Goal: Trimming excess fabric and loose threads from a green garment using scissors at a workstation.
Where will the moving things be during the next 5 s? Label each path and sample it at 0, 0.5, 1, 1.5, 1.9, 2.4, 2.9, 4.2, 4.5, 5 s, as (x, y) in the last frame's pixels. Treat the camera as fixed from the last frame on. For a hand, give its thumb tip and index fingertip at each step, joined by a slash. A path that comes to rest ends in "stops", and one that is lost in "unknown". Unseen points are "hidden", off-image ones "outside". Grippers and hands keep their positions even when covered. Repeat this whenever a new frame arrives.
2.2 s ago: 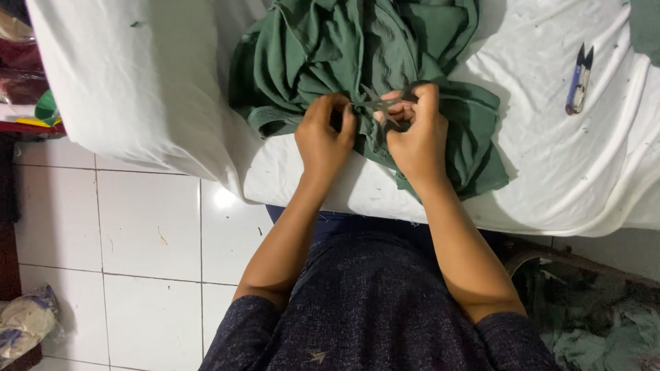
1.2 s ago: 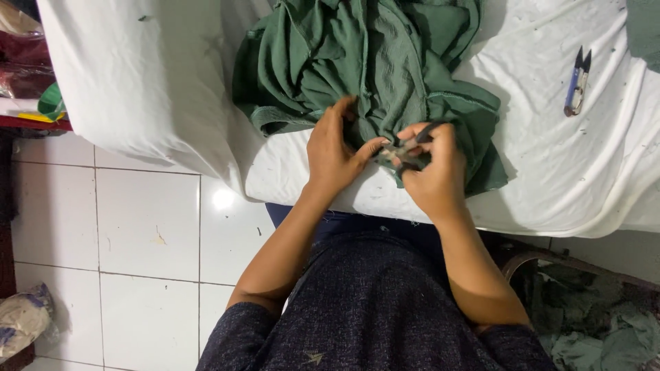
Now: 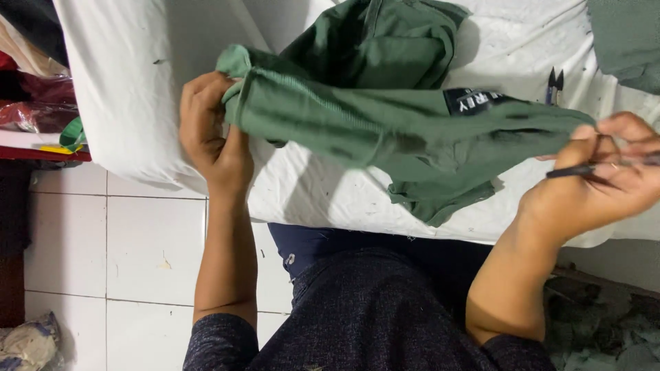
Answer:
green garment: (392, 113) (381, 99) (385, 106) (387, 99) (389, 94) (387, 94) (386, 89) (360, 113) (357, 116) (361, 104)
black-handled scissors: (608, 165) (419, 161) (412, 150) (402, 137) (391, 140) (388, 124) (390, 123) (465, 209) (463, 83) (465, 93)
left hand: (241, 99)/(241, 86) (316, 128)/(299, 83) (286, 81)/(286, 81) (353, 114)/(356, 79) (359, 86)/(354, 53) (345, 118)/(337, 116) (351, 124)/(346, 126) (249, 147)/(241, 127) (312, 155)/(288, 129) (238, 154)/(226, 135)
right hand: (586, 136)/(622, 138) (410, 160)/(431, 154) (411, 157)/(420, 149) (395, 144)/(410, 135) (390, 145)/(395, 135) (386, 139)/(398, 124) (388, 131)/(400, 122) (424, 197)/(455, 193) (424, 101)/(464, 88) (431, 29)/(456, 9)

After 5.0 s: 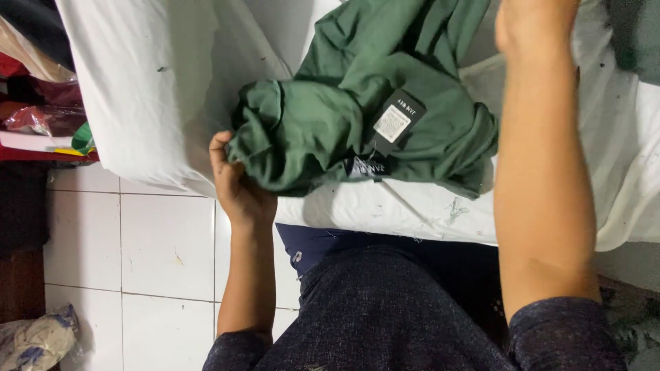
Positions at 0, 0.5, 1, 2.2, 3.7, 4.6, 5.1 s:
green garment: (366, 108) (369, 106) (381, 117) (393, 125) (390, 106) (395, 162) (383, 119)
black-handled scissors: (475, 96) (477, 107) (418, 200) (499, 206) (459, 194) outside (460, 133)
left hand: (242, 161)/(230, 141) (272, 164)/(256, 145) (271, 175)/(257, 157) (328, 218)/(323, 206) (335, 61)/(309, 25) (220, 195)/(224, 199) (336, 116)/(334, 106)
right hand: (439, 29)/(466, 8) (454, 116)/(490, 99) (425, 208)/(441, 180) (475, 199)/(500, 194) (456, 198)/(471, 174) (603, 300)/(555, 243) (444, 133)/(467, 114)

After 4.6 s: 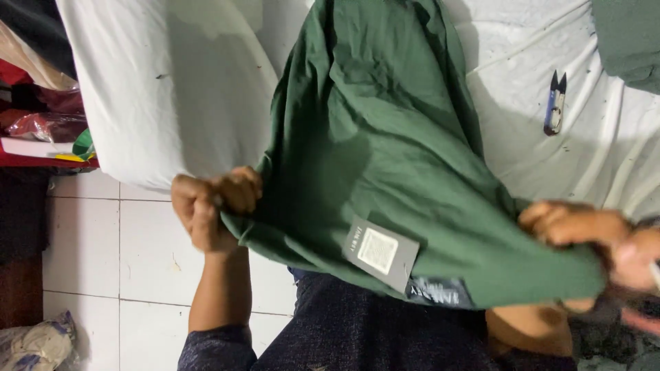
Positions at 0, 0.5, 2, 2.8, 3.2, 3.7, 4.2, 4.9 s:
green garment: (387, 165) (377, 125) (377, 135) (382, 136) (386, 121) (384, 129) (386, 135) (382, 124)
black-handled scissors: (654, 273) (451, 137) (401, 222) (462, 174) (430, 184) (412, 177) (391, 184) (423, 220)
left hand: (217, 197)/(221, 200) (331, 122)/(330, 112) (296, 185)/(293, 190) (303, 151)/(292, 143) (318, 161)/(283, 132) (366, 169)/(361, 156) (364, 202)/(351, 209) (376, 185)/(377, 171)
right hand: (590, 298)/(545, 244) (436, 137)/(456, 119) (390, 216)/(413, 207) (439, 154)/(469, 156) (404, 172)/(432, 160) (410, 171)/(414, 168) (392, 173)/(402, 170) (400, 209)/(419, 206)

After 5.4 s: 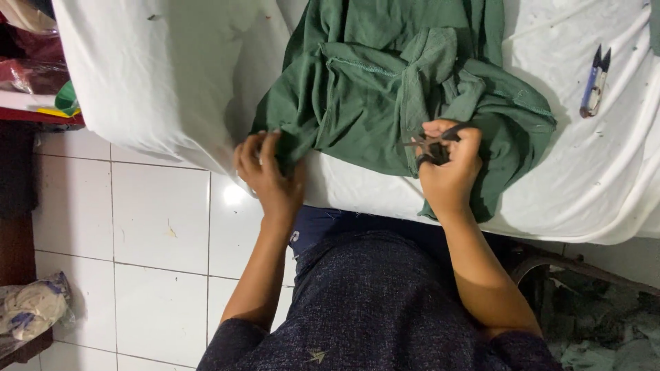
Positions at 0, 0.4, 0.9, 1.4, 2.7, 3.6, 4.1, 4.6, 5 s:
green garment: (402, 93) (403, 91) (401, 95) (404, 103) (415, 101) (418, 105) (422, 111) (415, 113) (415, 113)
black-handled scissors: (427, 143) (398, 149) (421, 153) (341, 123) (432, 101) (431, 212) (379, 213) (382, 186) (369, 183)
left hand: (292, 155)/(283, 138) (275, 158)/(269, 158) (264, 170)/(255, 144) (286, 167)/(285, 160) (234, 175)/(236, 174) (327, 183)/(313, 155) (258, 165)/(264, 166) (265, 187)/(282, 171) (300, 166)/(278, 150)
right hand: (420, 137)/(437, 130) (405, 143)/(421, 131) (427, 133)/(431, 133) (330, 121)/(346, 116) (425, 114)/(439, 89) (420, 185)/(438, 197) (378, 197)/(387, 192) (397, 173)/(399, 175) (359, 161)/(371, 162)

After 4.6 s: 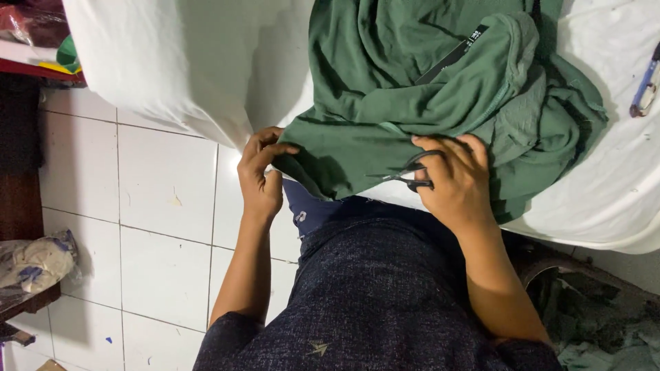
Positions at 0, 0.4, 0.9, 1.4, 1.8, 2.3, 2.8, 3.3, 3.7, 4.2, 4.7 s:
green garment: (449, 98) (446, 98) (445, 94) (438, 89) (441, 98) (441, 98) (440, 105) (441, 107) (440, 92) (450, 79) (442, 60)
black-handled scissors: (402, 175) (391, 173) (360, 81) (378, 151) (409, 135) (419, 149) (383, 169) (355, 200) (463, 149) (469, 101) (487, 102)
left hand: (276, 167)/(295, 151) (314, 146)/(292, 127) (296, 161)/(290, 122) (313, 127)/(319, 110) (295, 114)/(301, 96) (324, 175)/(319, 149) (339, 197)/(333, 181) (329, 192)/(328, 185) (275, 188)/(277, 186) (241, 160)/(239, 151) (360, 145)/(355, 129)
right hand: (420, 162)/(423, 165) (381, 147)/(396, 150) (367, 87)/(370, 77) (363, 136)/(382, 123) (373, 148)/(405, 87) (386, 156)/(415, 127) (376, 165)/(384, 159) (351, 190)/(360, 188) (456, 145)/(493, 112) (479, 105)/(510, 92) (452, 124)/(513, 101)

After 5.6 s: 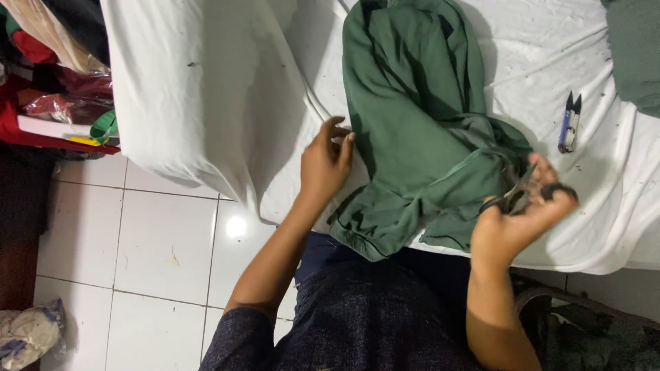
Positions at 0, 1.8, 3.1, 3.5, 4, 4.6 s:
green garment: (423, 134) (500, 123) (425, 85) (424, 79) (428, 84) (418, 83)
black-handled scissors: (519, 191) hidden (360, 50) (409, 103) (397, 58) (417, 45)
left hand: (354, 137)/(347, 122) (274, 27)/(267, 33) (321, 98)/(326, 85) (325, 49)/(329, 38) (346, 22)/(348, 22) (344, 112)/(345, 121)

